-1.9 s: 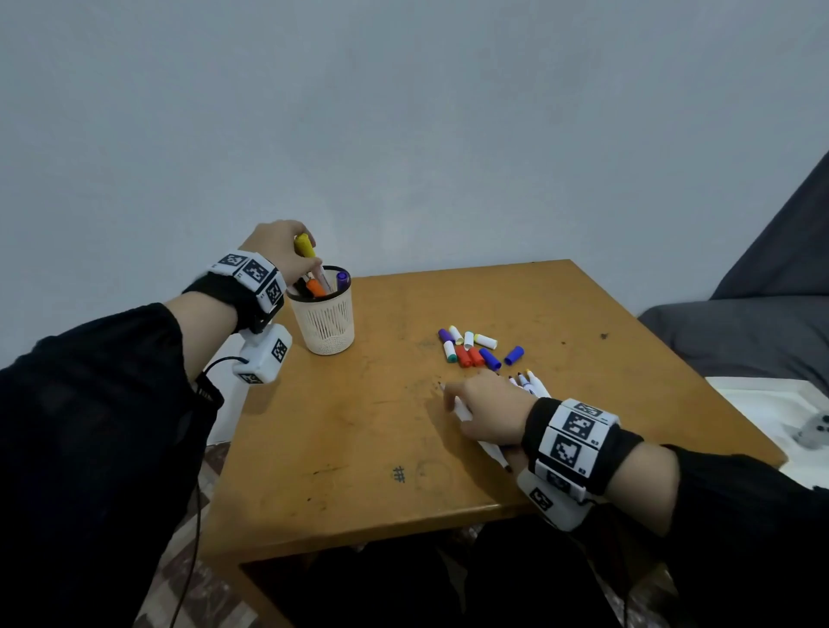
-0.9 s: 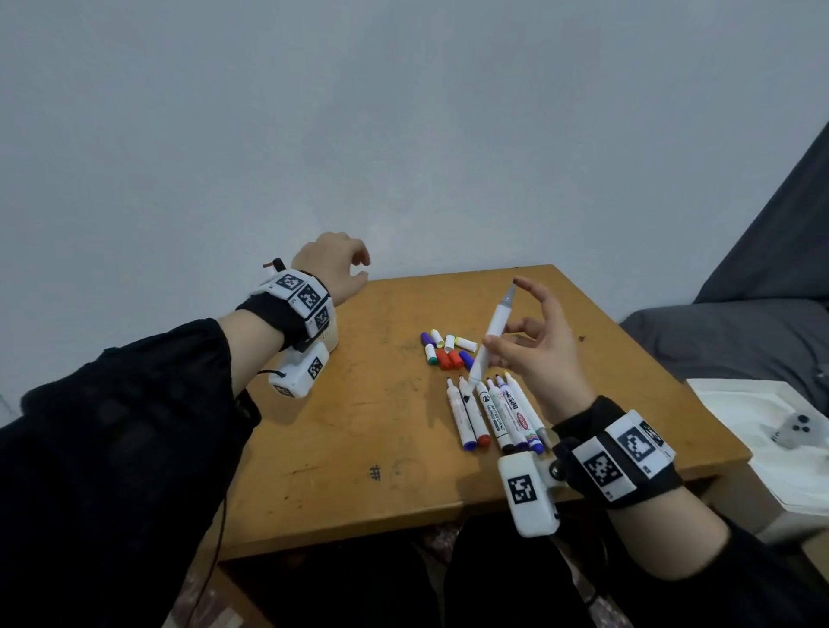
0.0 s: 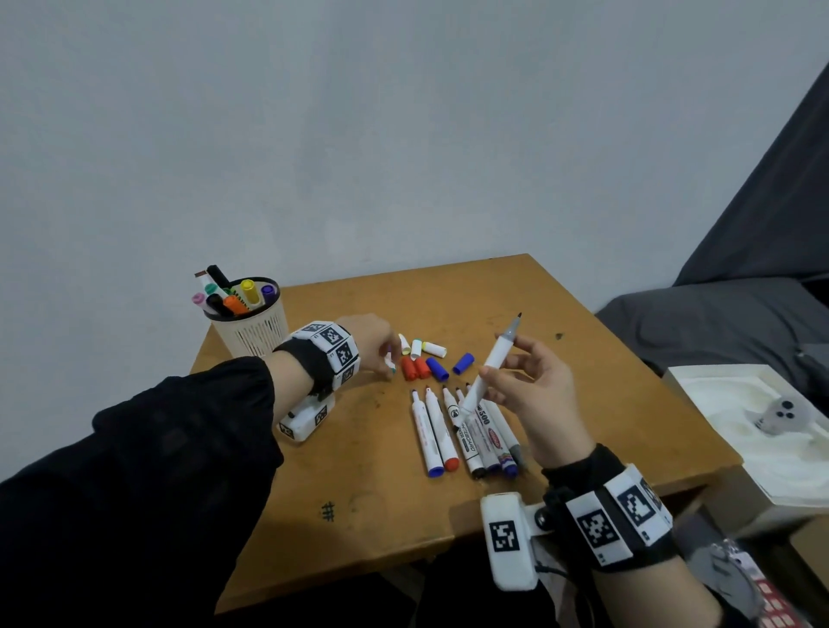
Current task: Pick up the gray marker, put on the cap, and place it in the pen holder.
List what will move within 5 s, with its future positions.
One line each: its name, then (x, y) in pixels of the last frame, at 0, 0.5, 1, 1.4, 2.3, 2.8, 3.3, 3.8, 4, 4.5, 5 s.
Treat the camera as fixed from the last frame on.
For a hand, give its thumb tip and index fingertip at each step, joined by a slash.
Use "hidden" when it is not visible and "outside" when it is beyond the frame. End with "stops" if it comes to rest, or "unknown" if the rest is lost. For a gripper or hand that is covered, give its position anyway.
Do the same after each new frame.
white dual-tip marker with gray neck: (492, 364) (496, 368) (499, 347) (478, 352) (417, 369) (311, 370) (282, 406) (278, 409) (277, 409) (282, 407) (289, 412)
white cap with green end: (390, 361) (388, 371) (407, 401) (391, 418) (346, 443) hidden hidden hidden hidden hidden hidden
white cap with green end: (416, 348) (416, 348) (416, 348) (416, 348) (416, 348) (416, 348) (416, 348) (416, 348) (427, 372) (424, 377) (422, 378)
left hand: (397, 374)/(397, 361) (384, 376)/(384, 372) (418, 405)/(420, 386) (409, 419)/(407, 392) (372, 432)/(362, 426) (295, 419)/(289, 400) (269, 450)/(260, 432) (268, 453)/(256, 435) (267, 456)/(257, 437) (270, 459)/(260, 435) (275, 467)/(265, 441)
right hand: (481, 370)/(496, 335) (485, 372)/(500, 336) (493, 343)/(529, 313) (467, 347)/(507, 313) (401, 376)/(440, 315) (384, 312)/(383, 298) (406, 346)/(411, 331) (415, 353)/(415, 344) (422, 362)/(426, 350) (430, 371)/(425, 364) (432, 377)/(426, 367)

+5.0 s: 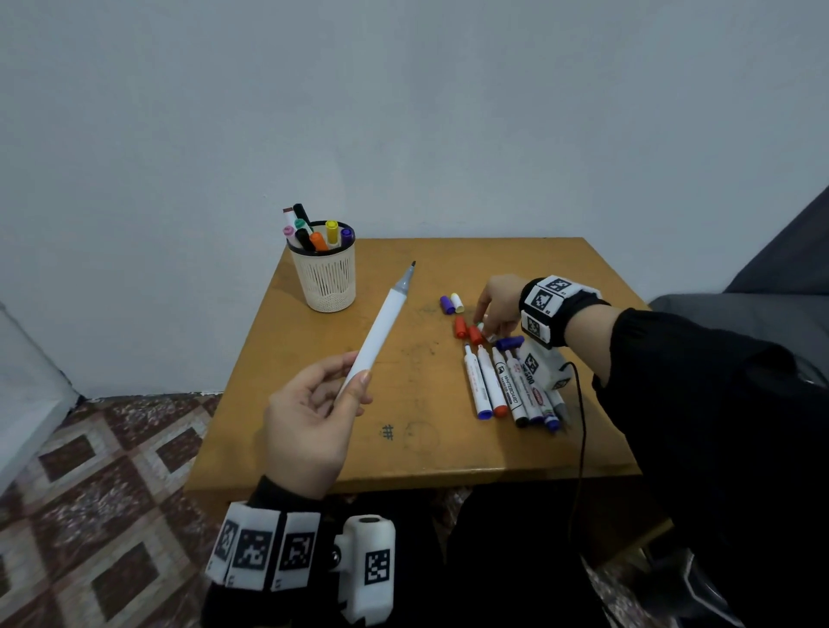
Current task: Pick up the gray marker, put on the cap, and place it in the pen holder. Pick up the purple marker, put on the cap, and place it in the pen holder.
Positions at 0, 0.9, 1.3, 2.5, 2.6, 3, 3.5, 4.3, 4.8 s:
white dual-tip marker with gray neck: (380, 331) (409, 340) (418, 346) (401, 299) (380, 278) (291, 188) (301, 212) (310, 219) (305, 214)
white cap with green end: hidden hidden (361, 406) (343, 323) (321, 298) (263, 179) (282, 192) (300, 204) (303, 207)
white cap with green end: (484, 329) (503, 257) (505, 302) (485, 283) (459, 260) (329, 195) (322, 225) hidden hidden
white marker with purple end: (477, 383) (477, 383) (477, 383) (477, 383) (477, 383) (477, 383) (477, 385) (458, 361) (479, 332)
left hand: (364, 375)/(357, 352) (388, 379)/(388, 356) (399, 378)/(400, 360) (386, 313)/(396, 296) (368, 288)/(374, 270) (291, 189)/(282, 177) (297, 207)/(289, 193) (303, 207)/(302, 194) (295, 207)/(303, 195)
right hand: (486, 334)/(480, 326) (470, 261)/(465, 233) (462, 298)/(455, 272) (473, 286)/(470, 260) (483, 282)/(478, 255) (484, 346)/(466, 344) (503, 391)/(469, 388) (475, 401)/(460, 405) (465, 375)/(431, 374)

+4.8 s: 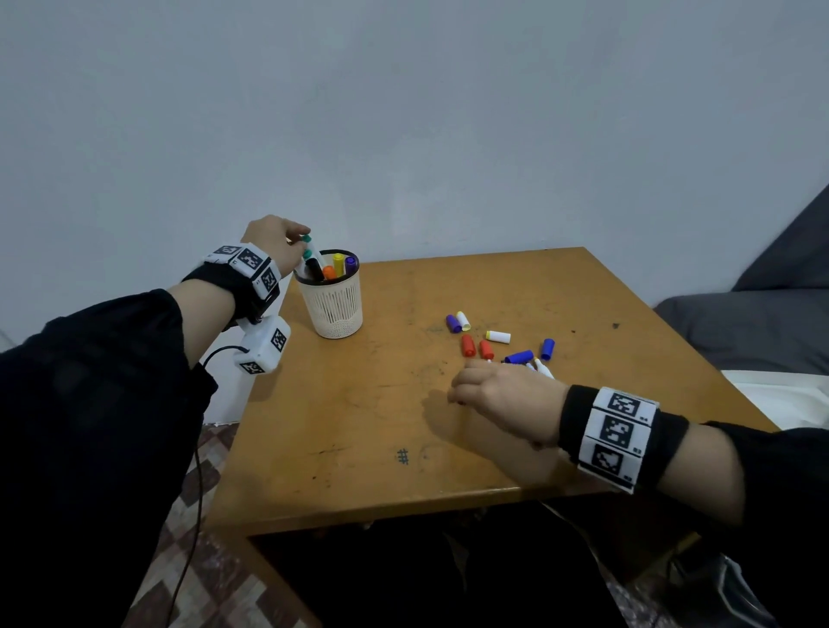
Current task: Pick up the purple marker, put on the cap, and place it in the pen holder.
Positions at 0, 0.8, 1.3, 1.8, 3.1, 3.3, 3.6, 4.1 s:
white marker with purple end: (489, 349) (524, 295) (537, 296) (544, 307) (553, 319) (542, 333) (514, 356) (498, 368)
purple cap: (453, 324) (453, 324) (455, 323) (454, 313) (461, 347) (467, 356) (442, 376) (435, 379)
left hand: (300, 240)/(307, 228) (429, 312)/(440, 306) (447, 322)/(460, 321) (456, 316)/(461, 308) (448, 355)/(454, 334) (461, 365)/(464, 338) (485, 370)/(484, 340) (485, 361)/(481, 350)
right hand: (476, 394)/(442, 395) (549, 284)/(538, 263) (557, 291)/(550, 269) (562, 298)/(556, 278) (577, 307)/(580, 283) (560, 315)/(565, 290) (537, 333)/(540, 312) (521, 352)/(528, 328)

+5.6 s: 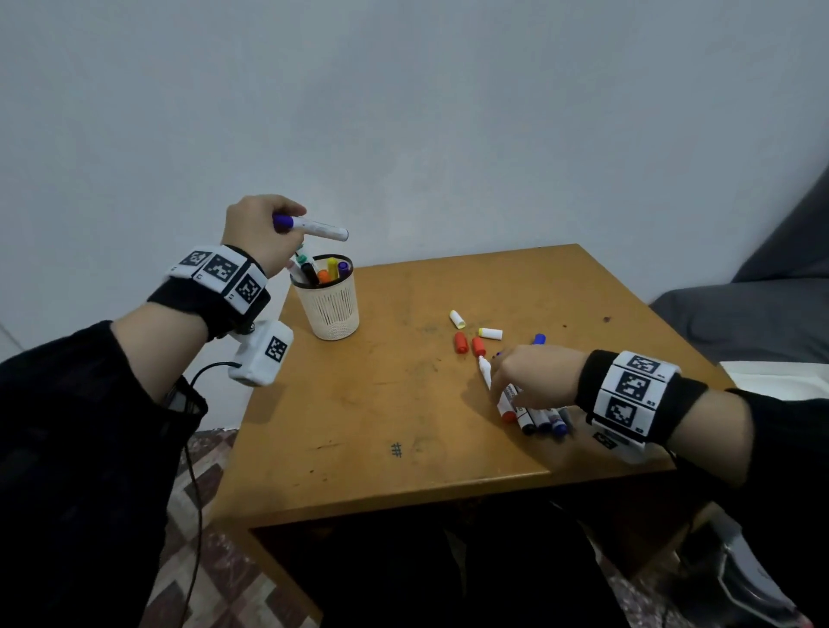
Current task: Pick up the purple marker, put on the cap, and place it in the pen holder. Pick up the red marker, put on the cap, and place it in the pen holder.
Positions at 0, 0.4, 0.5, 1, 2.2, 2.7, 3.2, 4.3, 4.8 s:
white marker with purple end: (313, 228) (298, 238) (306, 238) (317, 239) (322, 257) stops
purple cap: (284, 223) (276, 215) (282, 217) (294, 219) (315, 248) (319, 254) (323, 260) stops
white marker with red end: (499, 394) (495, 397) (494, 396) (467, 365) (511, 345) (528, 342) (535, 345) (541, 342) (537, 333)
red cap: (460, 342) (460, 342) (460, 342) (460, 342) (460, 342) (460, 342) (460, 345) (450, 346) (456, 379)
left hand: (294, 228)/(303, 208) (290, 229)/(287, 216) (296, 231)/(291, 218) (312, 230)/(308, 218) (325, 255)/(318, 249) (371, 229)/(370, 222) (469, 341)/(454, 325) (457, 356)/(459, 341) (469, 389)/(463, 362)
right hand: (518, 397)/(493, 405) (506, 395)/(486, 407) (503, 396)/(482, 408) (473, 369)/(462, 371) (527, 314)/(529, 299) (547, 315)/(551, 300) (557, 320)/(559, 302) (566, 318)/(570, 300) (566, 312)/(583, 288)

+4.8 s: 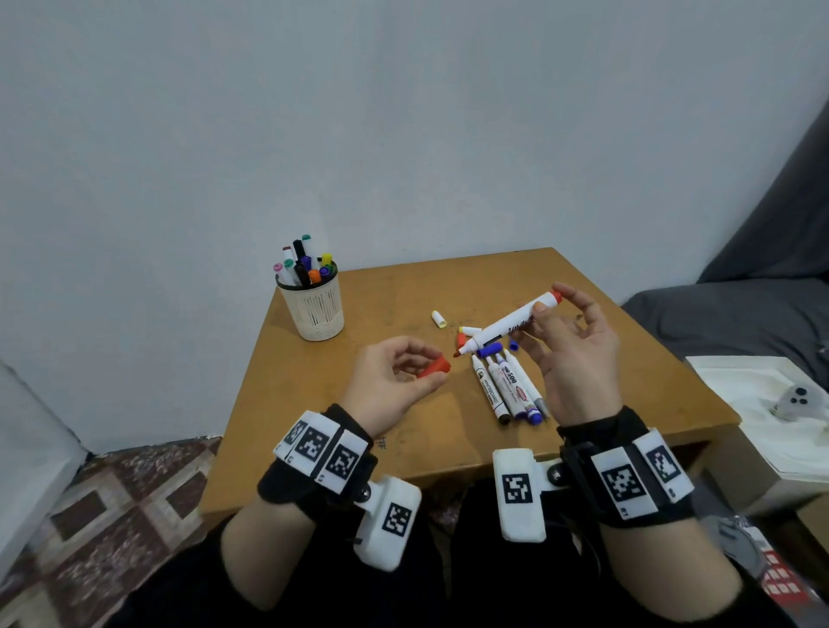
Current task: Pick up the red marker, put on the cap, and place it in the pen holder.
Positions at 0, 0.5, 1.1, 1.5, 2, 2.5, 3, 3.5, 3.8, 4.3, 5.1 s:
white marker with red end: (509, 324) (468, 372) (460, 393) (428, 362) (297, 240) (298, 246) (322, 261) stops
red cap: (435, 369) (417, 398) (412, 414) (379, 379) (266, 230) (287, 228) (323, 260) stops
white marker with black end: (491, 390) (491, 390) (491, 390) (491, 390) (491, 390) (493, 391) (490, 399) (470, 361) (494, 329) (529, 338) (538, 323)
left hand: (448, 378)/(442, 353) (456, 381)/(456, 372) (443, 391)/(438, 410) (410, 368)/(416, 356) (288, 236)/(285, 226) (291, 244)/(296, 222) (310, 254)/(309, 255) (337, 234)/(342, 233) (402, 270)/(405, 272) (479, 339)/(455, 331) (471, 350)/(468, 344)
right hand: (535, 304)/(550, 282) (493, 351)/(510, 339) (480, 379)/(497, 368) (484, 362)/(489, 350) (489, 366)/(474, 356) (506, 376)/(469, 389) (496, 401)/(475, 409) (480, 364)/(457, 362) (499, 313)/(499, 297) (550, 318)/(553, 307) (574, 306)/(572, 301)

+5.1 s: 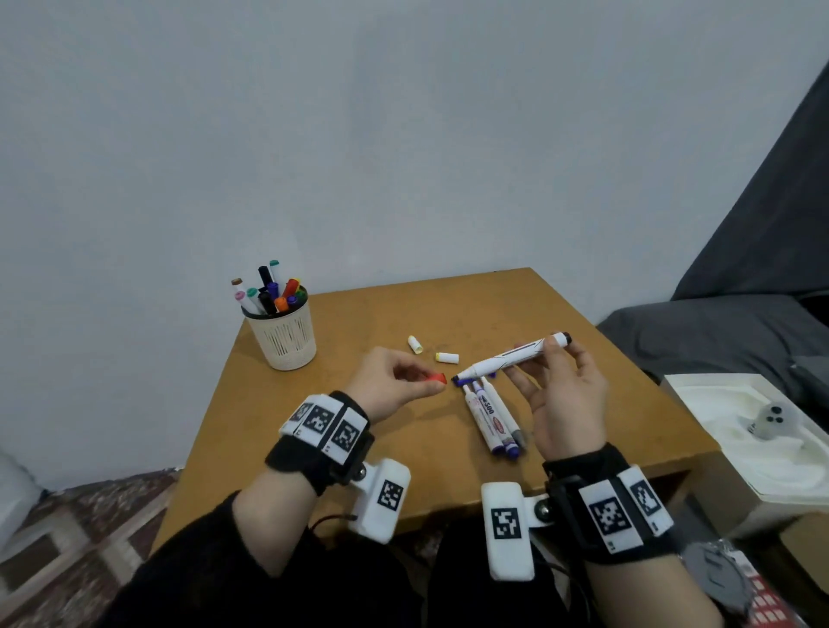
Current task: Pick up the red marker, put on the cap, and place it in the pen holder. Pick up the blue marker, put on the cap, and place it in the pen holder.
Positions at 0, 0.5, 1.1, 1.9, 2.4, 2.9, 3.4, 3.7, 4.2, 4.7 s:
white marker with black end: (512, 357) (475, 391) (450, 410) (424, 427) (349, 349) (250, 266) (249, 277) (246, 277) (255, 286) (255, 286)
red cap: (438, 379) (412, 420) (391, 442) (375, 456) (295, 370) (204, 267) (226, 258) (237, 254) (250, 276) (253, 280)
white marker with blue end: (483, 420) (483, 420) (483, 420) (483, 420) (483, 420) (483, 420) (483, 420) (454, 404) (431, 411) (392, 366)
left hand: (444, 383)/(442, 377) (422, 427)/(420, 413) (416, 442)/(414, 423) (420, 425)/(403, 458) (344, 362)/(343, 339) (246, 274)/(242, 258) (239, 273)/(243, 262) (249, 268)/(245, 252) (260, 280)/(259, 270) (261, 279)/(260, 266)
right hand: (548, 337)/(547, 331) (509, 364)/(512, 357) (481, 383)/(487, 373) (449, 404)/(456, 391) (460, 385)/(459, 365) (469, 432)/(452, 417) (471, 429)/(448, 423) (480, 409)/(459, 402) (463, 421)/(454, 416) (441, 383)/(432, 367)

